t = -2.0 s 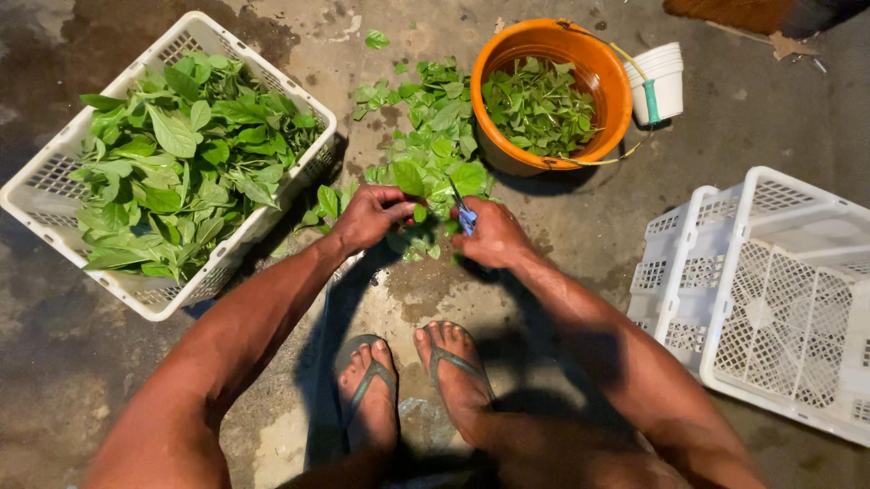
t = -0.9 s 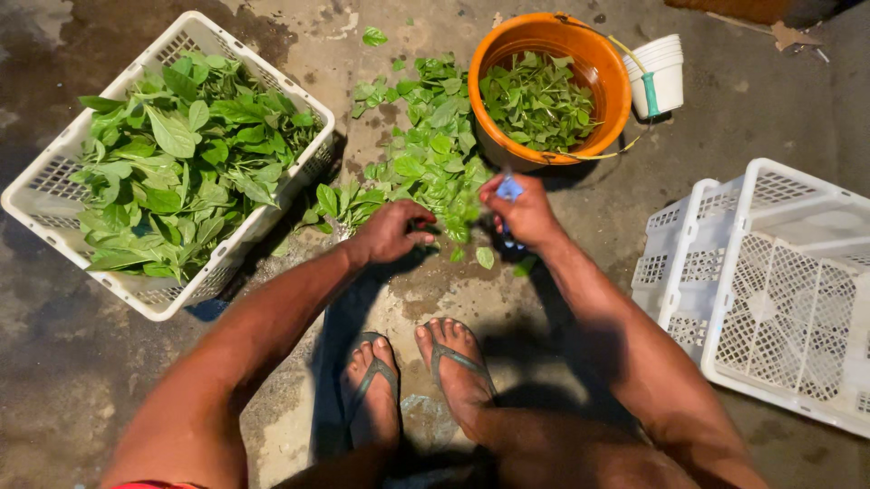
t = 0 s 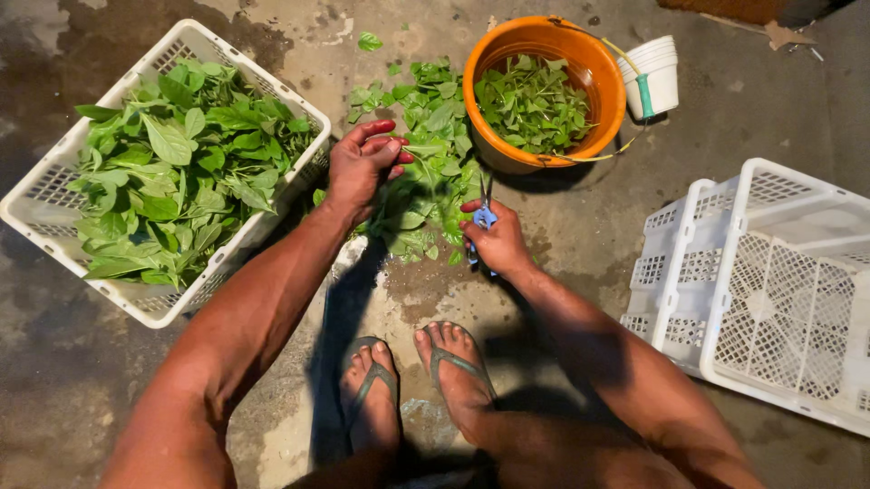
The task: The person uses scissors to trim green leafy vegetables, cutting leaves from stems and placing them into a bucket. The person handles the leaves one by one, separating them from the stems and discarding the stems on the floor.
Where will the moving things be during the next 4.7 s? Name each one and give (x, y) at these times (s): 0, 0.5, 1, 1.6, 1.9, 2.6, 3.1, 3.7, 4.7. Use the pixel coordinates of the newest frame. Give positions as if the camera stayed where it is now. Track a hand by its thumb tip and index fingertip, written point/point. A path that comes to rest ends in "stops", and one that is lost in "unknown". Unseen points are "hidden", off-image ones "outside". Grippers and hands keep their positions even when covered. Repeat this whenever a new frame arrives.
blue-handled scissors: (484, 215) (447, 223) (442, 209) (441, 212) (448, 206) (472, 202) (474, 200) (540, 155) (450, 213)
leafy green sprig: (427, 159) (428, 172) (430, 170) (434, 171) (435, 181) (439, 187) (446, 195) (550, 122) hidden
leafy green sprig: hidden hidden hidden hidden hidden hidden hidden (394, 209) (418, 171)
left hand: (395, 145)/(391, 126) (388, 162)/(384, 142) (395, 173)/(393, 149) (397, 175)/(395, 152) (401, 179)/(401, 155) (402, 180)/(404, 161) (413, 184)/(412, 169) (364, 189)/(359, 187) (383, 177)/(386, 173)
right hand: (463, 224)/(463, 213) (428, 237)/(429, 221) (420, 225)/(426, 206) (429, 230)/(437, 217) (436, 216)/(443, 208) (462, 210)/(466, 199) (465, 205)/(467, 188) (544, 128)/(539, 125) (438, 236)/(448, 209)

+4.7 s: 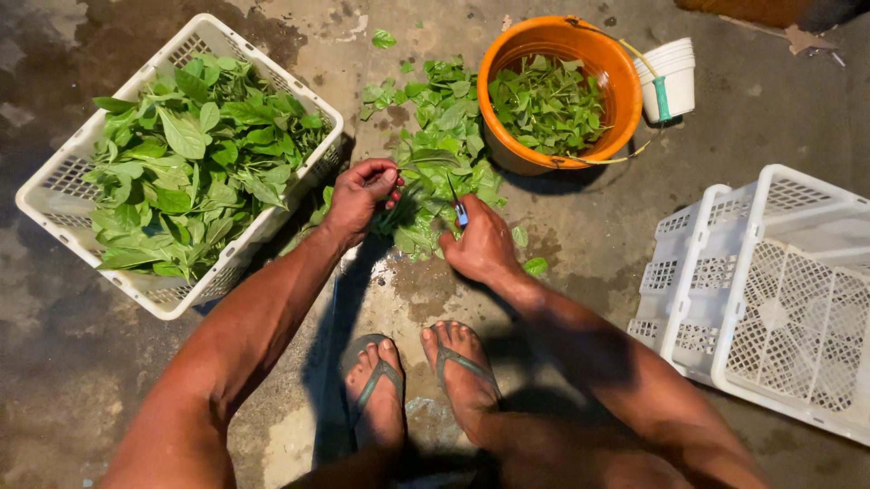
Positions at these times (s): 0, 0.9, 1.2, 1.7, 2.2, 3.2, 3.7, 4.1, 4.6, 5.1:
blue-handled scissors: (459, 211) (447, 211) (451, 210) (459, 210) (469, 210) (483, 206) (485, 197) (519, 161) (514, 191) (501, 202)
leafy green sprig: (428, 168) (442, 176) (448, 180) (447, 181) (426, 171) (442, 181) (449, 195) (481, 180) hidden hidden
leafy green sprig: hidden hidden hidden hidden hidden hidden hidden hidden (393, 212) (410, 199)
left hand: (393, 174)/(396, 170) (407, 182)/(412, 178) (410, 190)/(415, 187) (415, 189)/(421, 188) (410, 189)/(418, 183) (416, 211)/(417, 220) (412, 215)/(412, 223) (395, 166)/(402, 188) (364, 231)/(366, 231) (385, 222)/(378, 227)
right hand: (447, 234)/(458, 207) (437, 227)/(447, 219) (439, 227)/(446, 210) (450, 225)/(457, 217) (454, 232)/(458, 208) (485, 222)/(485, 207) (474, 214)/(468, 193) (488, 161)/(490, 161) (485, 189)/(490, 183) (473, 206)/(477, 201)

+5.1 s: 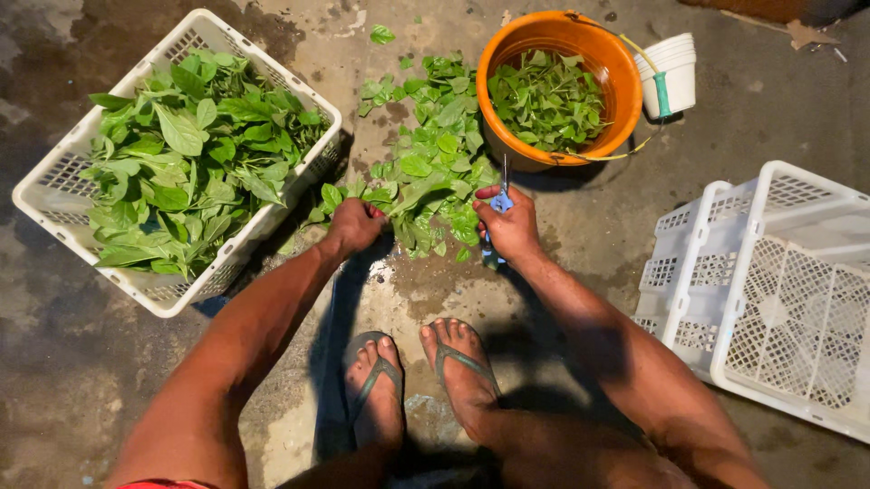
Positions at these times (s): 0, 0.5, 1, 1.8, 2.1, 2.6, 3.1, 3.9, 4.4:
blue-handled scissors: (502, 200) (480, 223) (444, 216) (454, 215) (463, 213) (486, 212) (491, 199) (485, 203) (502, 192)
leafy green sprig: (411, 197) (392, 174) (429, 150) (428, 164) (434, 176) (438, 160) (436, 165) (446, 189) (463, 197)
left hand: (385, 220)/(378, 224) (376, 189)/(374, 180) (405, 174)/(400, 169) (414, 181)/(409, 174) (420, 180)/(420, 177) (421, 179)/(423, 170) (421, 184)/(423, 177) (424, 191)/(426, 190) (424, 201)/(425, 200)
right hand: (474, 204)/(477, 199) (468, 239)/(477, 230) (428, 225)/(432, 233) (437, 219)/(439, 222) (445, 217)/(448, 217) (470, 231)/(477, 210) (477, 218)/(486, 206) (479, 229)/(471, 195) (480, 203)/(479, 187)

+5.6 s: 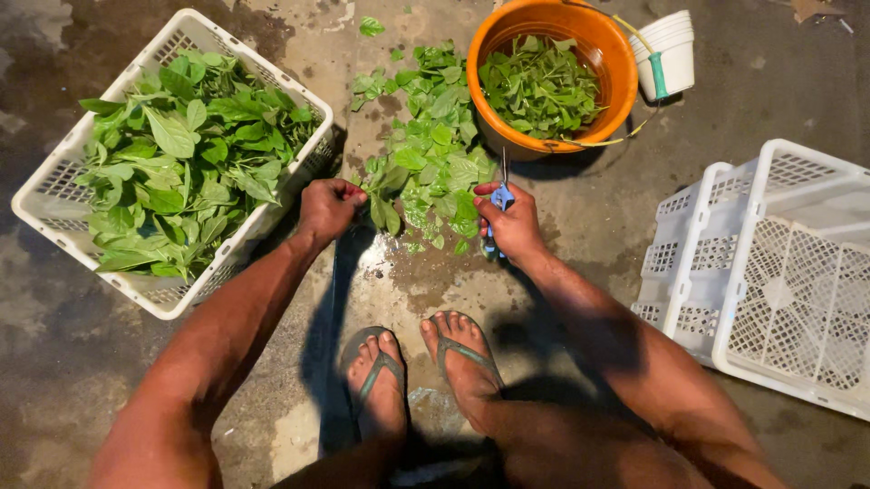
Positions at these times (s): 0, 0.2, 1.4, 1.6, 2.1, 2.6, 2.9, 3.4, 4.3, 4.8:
blue-handled scissors: (502, 196) (491, 203) (469, 214) (463, 217) (462, 198) (469, 197) (460, 200) (490, 221) (471, 218) (493, 205)
leafy green sprig: (385, 194) (392, 166) (386, 193) (386, 195) (387, 197) (395, 201) (403, 206) (415, 216) (416, 214) (412, 205)
left hand: (364, 196)/(360, 194) (369, 196)/(370, 192) (391, 196)/(395, 189) (393, 201)/(400, 194) (399, 201)/(407, 201) (400, 202)/(408, 212) (411, 212)/(413, 226) (416, 209)/(408, 218) (417, 193)/(424, 188) (414, 185)/(419, 185)
right hand: (474, 201)/(475, 193) (467, 210)/(467, 203) (449, 228)/(448, 220) (447, 231)/(448, 214) (451, 220)/(448, 194) (469, 219)/(460, 191) (472, 219)/(452, 194) (500, 248)/(472, 222) (467, 249)/(455, 214) (467, 222)/(481, 211)

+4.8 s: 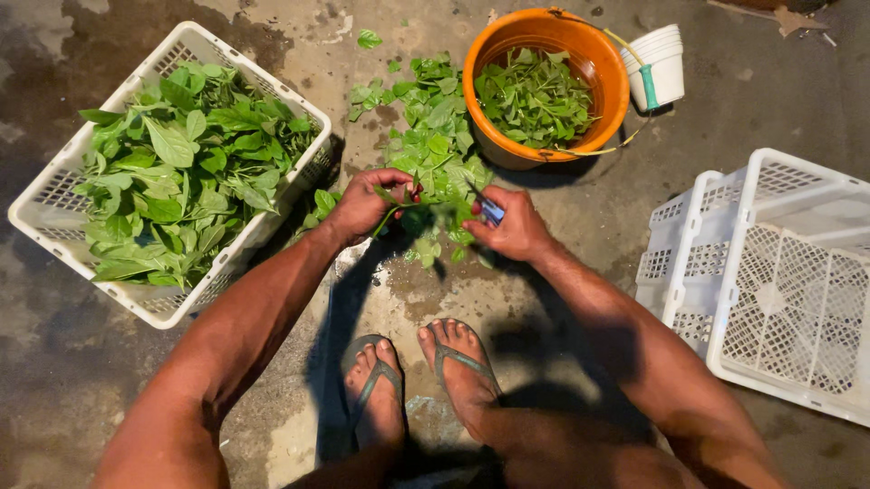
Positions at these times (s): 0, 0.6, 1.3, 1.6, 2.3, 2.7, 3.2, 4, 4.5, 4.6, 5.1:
blue-handled scissors: (491, 209) (491, 195) (481, 188) (470, 190) (471, 209) (465, 209) (475, 208) (471, 204) (477, 206) (471, 204) (479, 204)
leafy green sprig: (411, 209) (395, 200) (411, 204) (413, 194) (422, 165) (438, 188) (430, 187) (447, 207) (446, 199) (445, 205) (447, 224)
left hand: (412, 189)/(417, 190) (416, 191)/(421, 193) (423, 188)/(434, 188) (402, 174)/(428, 183) (429, 181)/(424, 177) (421, 193)/(424, 181) (413, 189)/(413, 180) (425, 212)/(429, 207) (422, 201)/(431, 205) (423, 204)/(432, 209) (427, 223)/(435, 233)
right hand: (464, 226)/(479, 215) (472, 210)/(471, 175) (455, 196)/(455, 186) (441, 201)/(442, 196) (452, 217)/(453, 203) (453, 229)/(465, 219) (473, 228)/(479, 214) (480, 223)/(466, 199) (472, 233)/(464, 207) (465, 231)/(472, 210) (454, 219)/(456, 216)

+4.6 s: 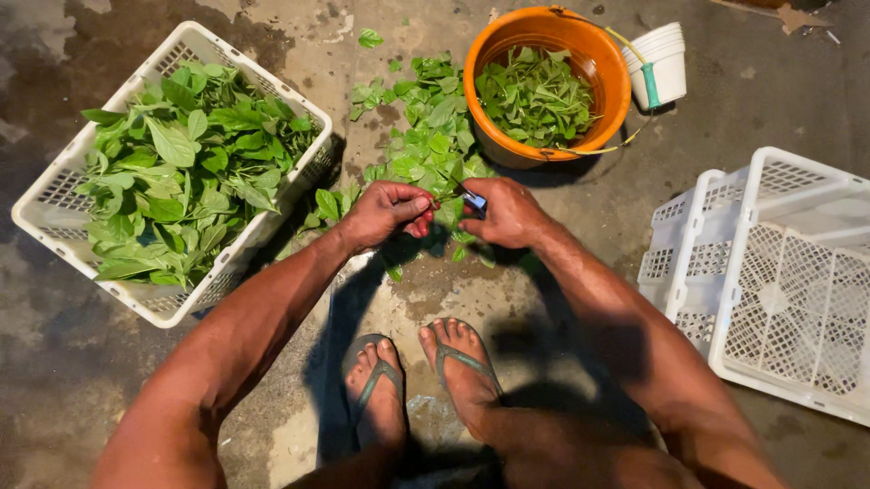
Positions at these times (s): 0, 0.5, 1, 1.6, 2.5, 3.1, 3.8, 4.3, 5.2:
blue-handled scissors: (472, 200) (480, 200) (517, 175) (467, 216) (474, 197) (457, 204) (467, 217) (538, 156) (468, 223)
leafy green sprig: (446, 201) (448, 220) hidden hidden hidden hidden hidden hidden hidden
leafy green sprig: hidden hidden (353, 206) (383, 201) (433, 191) (426, 186) (430, 237) (504, 134) hidden
leafy green sprig: hidden hidden hidden hidden hidden hidden (366, 213) (367, 217) (408, 200)
left hand: (424, 200)/(432, 205) (428, 219)/(435, 230) (333, 212)/(331, 209) (354, 206)/(354, 202) (402, 192)/(405, 188) (403, 189)/(404, 184) (414, 248)/(416, 244) (366, 245)/(358, 245) (380, 208)/(386, 202)
right hand: (466, 227)/(473, 206) (455, 215)/(457, 212) (491, 170)/(487, 168) (443, 229)/(447, 220) (464, 211)/(470, 201) (435, 223)/(444, 209) (442, 229)/(444, 223) (522, 147)/(518, 143) (446, 235)/(452, 224)

